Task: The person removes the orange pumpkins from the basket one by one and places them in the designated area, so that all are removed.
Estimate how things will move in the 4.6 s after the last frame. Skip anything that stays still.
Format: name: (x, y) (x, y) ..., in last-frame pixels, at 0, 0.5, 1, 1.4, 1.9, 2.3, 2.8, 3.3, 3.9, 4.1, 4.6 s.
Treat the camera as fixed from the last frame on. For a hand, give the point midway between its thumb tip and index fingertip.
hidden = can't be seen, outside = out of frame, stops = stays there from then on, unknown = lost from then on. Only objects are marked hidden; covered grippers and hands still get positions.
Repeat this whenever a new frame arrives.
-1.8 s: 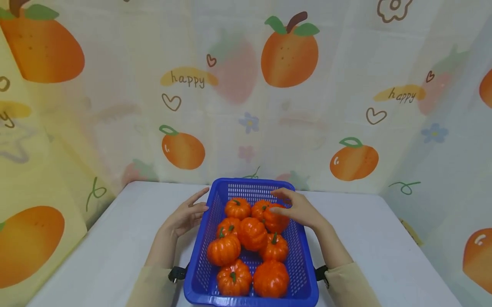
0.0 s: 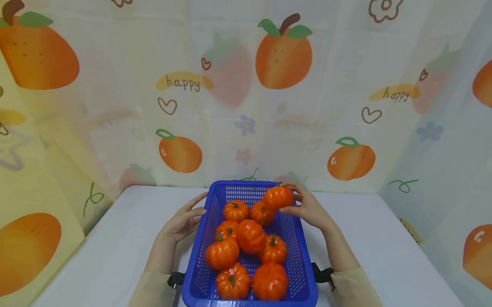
small orange pumpkin: (278, 199) (290, 190) (302, 190) (309, 191) (311, 194) (310, 198) (310, 201) (309, 202) stops
right hand: (275, 197) (289, 191) (300, 187) (305, 188) (305, 194) (304, 198) (304, 201) (303, 202) (304, 198) (309, 195) (318, 180)

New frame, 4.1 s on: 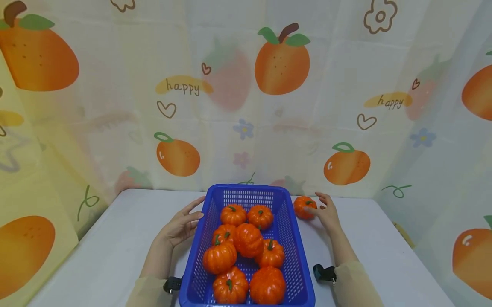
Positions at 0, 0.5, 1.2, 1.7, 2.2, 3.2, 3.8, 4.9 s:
small orange pumpkin: (248, 240) (248, 240) (248, 240) (248, 240) (248, 240) (250, 238) (252, 230) (275, 199)
right hand: (306, 199) (315, 184) (283, 184) (254, 205) (240, 227) (242, 238) (243, 229) (269, 199)

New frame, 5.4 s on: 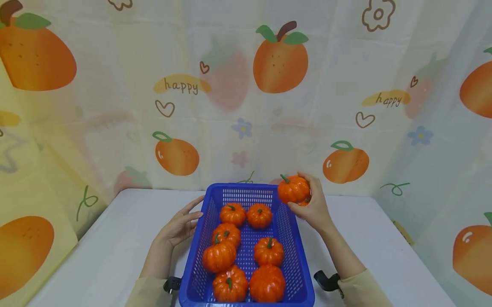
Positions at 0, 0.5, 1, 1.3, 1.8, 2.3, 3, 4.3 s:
small orange pumpkin: (294, 190) (314, 186) (328, 191) (332, 195) (334, 199) (332, 203) (330, 206) (327, 207)
right hand: (288, 188) (309, 184) (324, 189) (329, 193) (332, 198) (330, 204) (329, 207) (342, 189)

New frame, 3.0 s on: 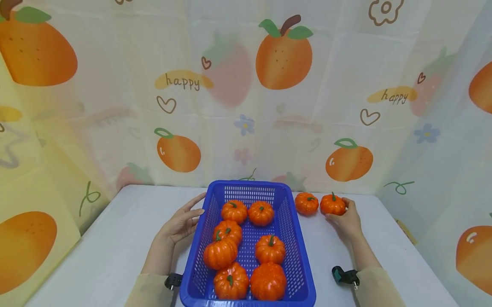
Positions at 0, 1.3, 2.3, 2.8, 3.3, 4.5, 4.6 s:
right hand: (331, 206) (345, 188) (283, 156) (236, 185) (217, 217) (217, 242) (216, 244)

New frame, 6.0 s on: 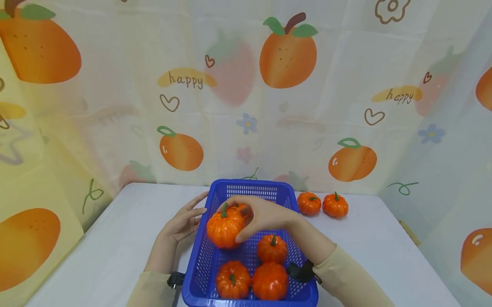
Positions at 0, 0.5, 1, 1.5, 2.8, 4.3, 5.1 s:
small orange pumpkin: (226, 228) (245, 198) (277, 183) (310, 181) (362, 193) (362, 206) (361, 207)
right hand: (224, 225) (243, 197) (274, 181) (308, 179) (358, 190) (360, 205) (360, 207)

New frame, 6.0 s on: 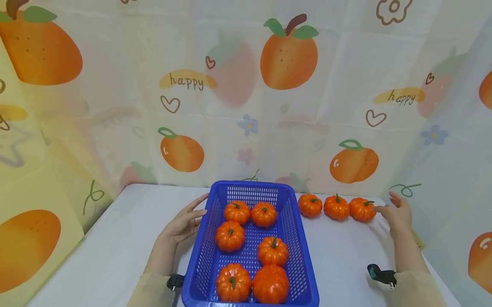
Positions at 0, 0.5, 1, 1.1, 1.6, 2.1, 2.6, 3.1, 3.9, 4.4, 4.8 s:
small orange pumpkin: (271, 284) (271, 284) (271, 284) (271, 284) (271, 284) (271, 284) (271, 284) (271, 284) (269, 283) (269, 270) (269, 261)
right hand: (378, 198) (362, 186) (331, 182) (326, 183) (297, 202) (274, 230) (263, 257) (259, 275) (261, 287) (260, 270) (259, 259)

